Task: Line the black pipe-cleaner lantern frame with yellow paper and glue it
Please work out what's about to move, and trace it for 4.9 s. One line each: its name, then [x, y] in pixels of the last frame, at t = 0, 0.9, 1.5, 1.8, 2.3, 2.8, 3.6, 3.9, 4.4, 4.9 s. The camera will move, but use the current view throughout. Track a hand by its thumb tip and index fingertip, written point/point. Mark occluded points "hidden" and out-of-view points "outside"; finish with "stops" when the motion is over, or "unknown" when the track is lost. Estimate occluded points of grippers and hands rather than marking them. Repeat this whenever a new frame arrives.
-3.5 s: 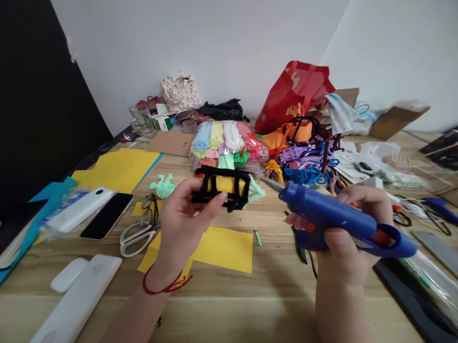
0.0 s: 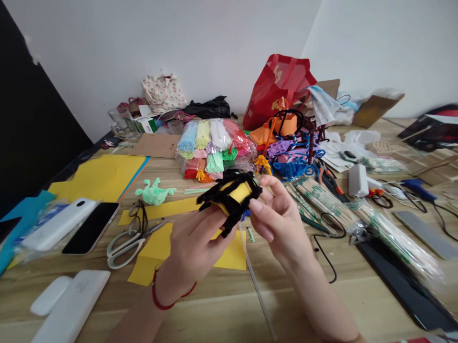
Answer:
black pipe-cleaner lantern with yellow paper lining: [232, 198] [227, 197] [227, 199] [227, 199] [230, 198] [226, 202] [225, 205] [224, 203] stops
left hand: [232, 217]/[241, 219] [225, 213]/[231, 210] [223, 218]/[231, 216] [223, 217]/[231, 216] [226, 217]/[232, 212] [229, 217]/[230, 218] [228, 219]/[230, 219] [224, 219]/[226, 205] [222, 218]/[224, 208] [223, 223]/[224, 219]
right hand: [246, 203]/[260, 188] [245, 201]/[257, 190] [244, 207]/[259, 185] [243, 205]/[257, 185] [250, 205]/[254, 179] [238, 224]/[230, 173] [234, 224]/[224, 181] [234, 225]/[230, 190] [238, 213]/[260, 192] [242, 218]/[269, 192]

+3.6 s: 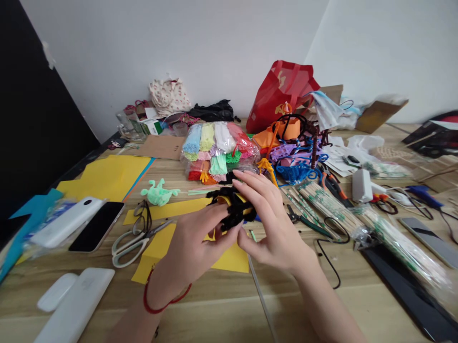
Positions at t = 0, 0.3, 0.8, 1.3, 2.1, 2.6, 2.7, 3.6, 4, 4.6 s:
black pipe-cleaner lantern with yellow paper lining: [232, 206] [231, 204] [230, 198] [231, 201] [233, 201] [237, 196] [237, 196] [236, 195] [233, 199] [234, 195]
left hand: [234, 220]/[236, 220] [230, 219]/[232, 207] [229, 219]/[232, 209] [230, 224]/[231, 219] [231, 223]/[232, 214] [231, 217]/[219, 208] [230, 216]/[220, 208] [229, 217]/[221, 204] [220, 224]/[209, 203] [206, 215]/[212, 205]
right hand: [240, 225]/[232, 183] [240, 226]/[239, 192] [245, 214]/[267, 193] [248, 219]/[276, 194] [251, 222]/[277, 199] [251, 217]/[275, 196] [252, 216]/[275, 197] [251, 212]/[275, 201] [251, 205]/[265, 189] [249, 217]/[264, 188]

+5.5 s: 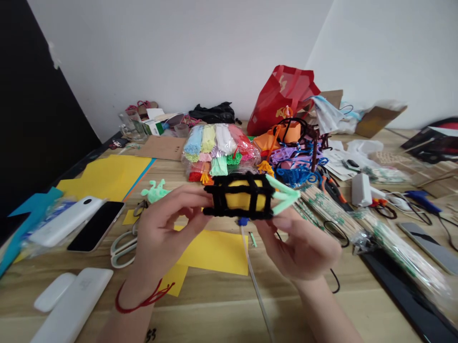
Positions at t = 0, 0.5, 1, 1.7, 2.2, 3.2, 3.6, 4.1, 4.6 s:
black pipe-cleaner lantern with yellow paper lining: [241, 196] [241, 200] [239, 216] [237, 198] [234, 189] [234, 190] [230, 191] stops
left hand: [211, 212]/[215, 209] [226, 224]/[236, 217] unknown
right hand: [258, 221]/[263, 228] [257, 204]/[268, 192] [258, 210]/[257, 197] [248, 225]/[273, 186] [262, 215]/[287, 206] [262, 206]/[282, 193] [254, 210]/[276, 200] [253, 213]/[271, 206] [256, 214]/[275, 209]

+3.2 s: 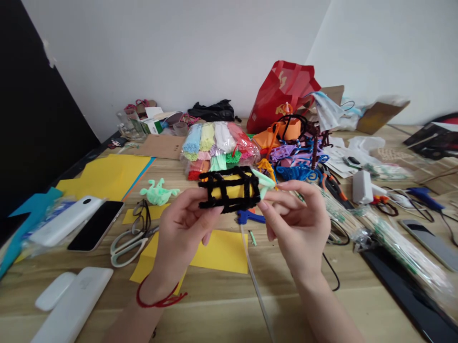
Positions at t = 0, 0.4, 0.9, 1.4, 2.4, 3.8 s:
black pipe-cleaner lantern with yellow paper lining: [231, 189] [227, 190] [226, 192] [227, 193] [224, 196] [197, 181]
blue hot glue gun: [245, 217] [245, 217] [245, 217] [245, 217] [245, 217] [250, 195]
left hand: [222, 205]/[216, 201] [215, 204]/[210, 198] [213, 208]/[212, 210] [214, 210]/[213, 200] [223, 214]/[212, 242] [203, 200]/[202, 201]
right hand: [260, 204]/[280, 191] [252, 209]/[274, 198] [251, 212]/[269, 205] [254, 213]/[273, 208] [247, 215]/[274, 200] [250, 209]/[244, 185]

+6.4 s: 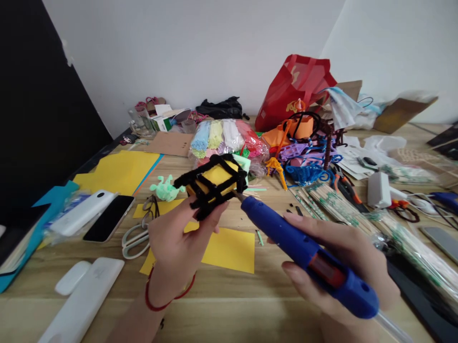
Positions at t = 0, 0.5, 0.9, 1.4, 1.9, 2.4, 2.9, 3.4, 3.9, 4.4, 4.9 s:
black pipe-cleaner lantern with yellow paper lining: [214, 183] [215, 182] [201, 174] [194, 168] [227, 188] [238, 196] [240, 195] [244, 194] [250, 193] [233, 214] [228, 217]
blue hot glue gun: [301, 248] [322, 240] [329, 225] [242, 204] [249, 216] [249, 216] [249, 216] [249, 216] [249, 216] hidden hidden
left hand: [222, 203]/[221, 213] [219, 197]/[214, 201] [205, 181]/[199, 188] [201, 179]/[194, 185] [228, 207]/[226, 210] [238, 215]/[241, 207] [241, 213]/[242, 206] [244, 211]/[241, 210] [239, 212]/[233, 207] [226, 219]/[229, 191] [218, 216]/[226, 197]
right hand: [271, 263]/[281, 217] [323, 256]/[306, 212] [352, 239]/[332, 204] [258, 213]/[239, 201] [274, 190]/[269, 186] [252, 219]/[268, 205] [253, 216]/[267, 204] [254, 216]/[268, 206] [260, 218]/[275, 207] [249, 240]/[261, 226] [245, 244]/[256, 227]

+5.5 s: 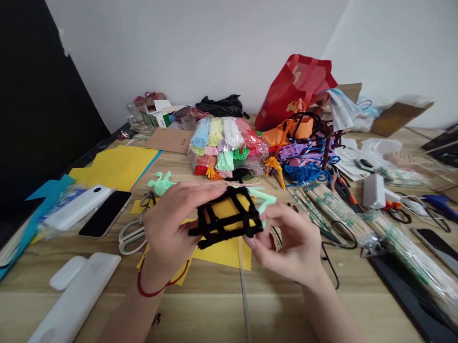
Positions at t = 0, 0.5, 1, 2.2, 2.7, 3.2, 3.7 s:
left hand: [224, 211]/[233, 191] [215, 207]/[227, 195] [217, 205]/[227, 196] [227, 212]/[232, 199] [224, 208]/[232, 199] [220, 205]/[235, 199] [226, 208]/[236, 199]
right hand: [244, 240]/[255, 226] [244, 238]/[254, 228] [243, 237]/[254, 227] [236, 238]/[255, 229] [235, 239]/[254, 231] [230, 241]/[234, 229] [231, 241]/[237, 232]

